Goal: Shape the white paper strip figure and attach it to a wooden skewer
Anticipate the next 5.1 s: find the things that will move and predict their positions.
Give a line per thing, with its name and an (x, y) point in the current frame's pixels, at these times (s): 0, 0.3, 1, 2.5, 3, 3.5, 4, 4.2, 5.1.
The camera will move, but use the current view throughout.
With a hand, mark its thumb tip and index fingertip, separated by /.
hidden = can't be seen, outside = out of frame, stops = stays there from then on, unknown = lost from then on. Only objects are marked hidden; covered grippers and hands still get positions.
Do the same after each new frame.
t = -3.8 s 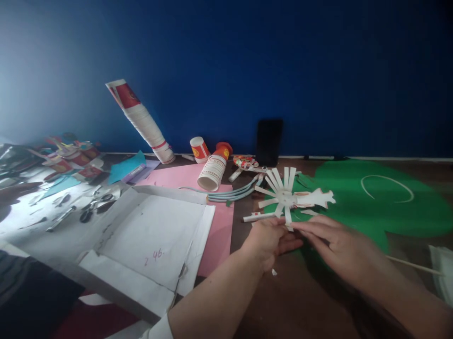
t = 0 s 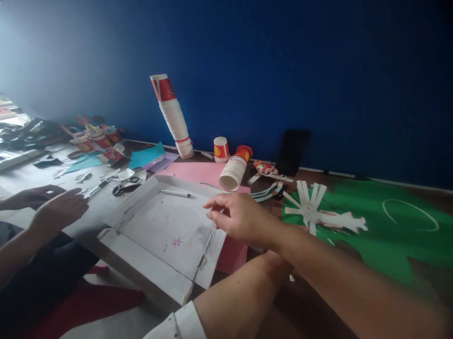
wooden skewer: hidden hidden (416, 284) (411, 289) (409, 289) (315, 236) (315, 236) (422, 302) (314, 237)
right hand: (209, 214)/(203, 208) (302, 223)/(289, 218) (321, 246)/(308, 229) (318, 237)/(305, 233) (318, 236)/(304, 232) (319, 235)/(307, 234) (320, 239)/(308, 233) (320, 241)/(306, 233) (321, 236)/(308, 234)

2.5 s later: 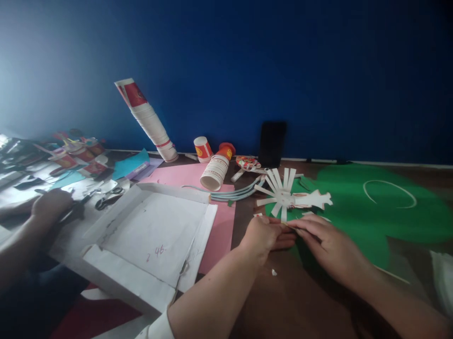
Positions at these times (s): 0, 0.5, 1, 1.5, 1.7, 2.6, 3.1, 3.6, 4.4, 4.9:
wooden skewer: (382, 270) (381, 270) (294, 228) (293, 227) (391, 283) (295, 228) (293, 228) (295, 229) (294, 229) (292, 231)

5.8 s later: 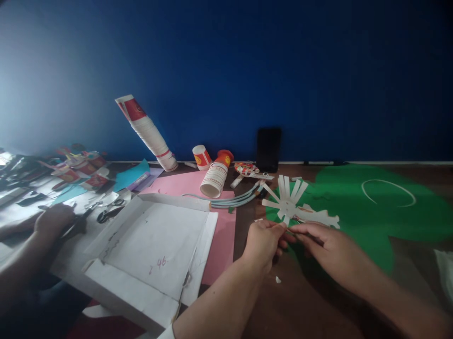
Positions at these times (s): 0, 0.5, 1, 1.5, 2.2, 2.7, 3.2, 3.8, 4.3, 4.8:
wooden skewer: (293, 234) (292, 233) (292, 230) (293, 235) (393, 274) (292, 231) (294, 232) (388, 268) (385, 262) (293, 233)

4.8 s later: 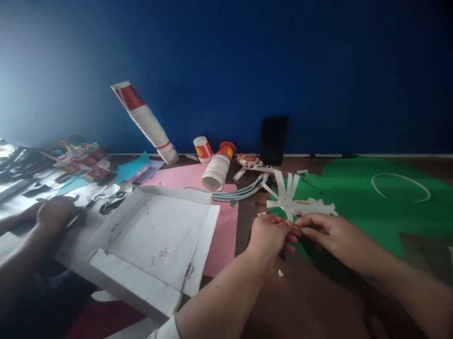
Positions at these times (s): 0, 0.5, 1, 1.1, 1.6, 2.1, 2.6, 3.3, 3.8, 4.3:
wooden skewer: (297, 227) (393, 264) (297, 226) (298, 226) (393, 267) (297, 225) (397, 282) (297, 225) (393, 274) (399, 278)
right hand: (299, 227)/(291, 229) (303, 231)/(290, 224) (300, 226)/(292, 226) (299, 227)/(292, 228) (303, 232)/(289, 224) (301, 225)/(294, 228) (301, 229)/(289, 223) (296, 225)/(290, 228) (302, 229)/(289, 220) (304, 224)/(293, 219)

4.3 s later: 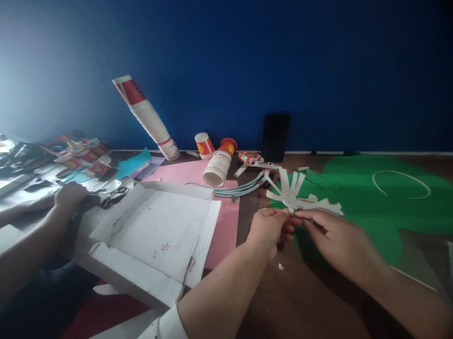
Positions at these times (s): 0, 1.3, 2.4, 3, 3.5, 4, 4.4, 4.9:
white paper strip figure: (293, 202) (293, 199) (295, 200) (313, 196) (336, 214) (323, 214) stops
wooden skewer: (398, 271) (396, 276) (297, 217) (361, 266) (349, 283) (341, 286) (343, 286) (330, 285)
left hand: (288, 212)/(293, 216) (291, 208)/(286, 216) (293, 209)/(291, 216) (302, 206)/(295, 213) (314, 219)/(301, 227) (308, 221)/(299, 228) (309, 222)/(303, 225) (308, 217)/(301, 221)

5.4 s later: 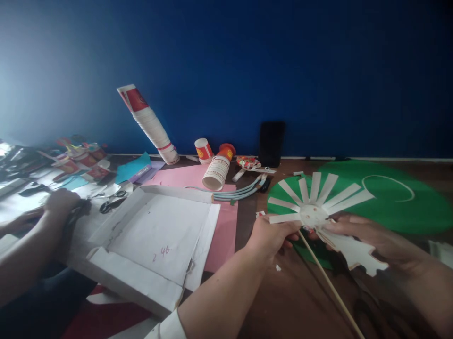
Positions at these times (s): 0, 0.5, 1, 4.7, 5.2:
white paper strip figure: (316, 217) (315, 217) (316, 219) (286, 204) (288, 205)
wooden skewer: (328, 282) (332, 284) (333, 286) hidden (301, 235)
left hand: (300, 221)/(296, 226) (305, 220)/(295, 229) (305, 224)/(297, 229) (270, 213)/(275, 213) (275, 220)/(286, 223)

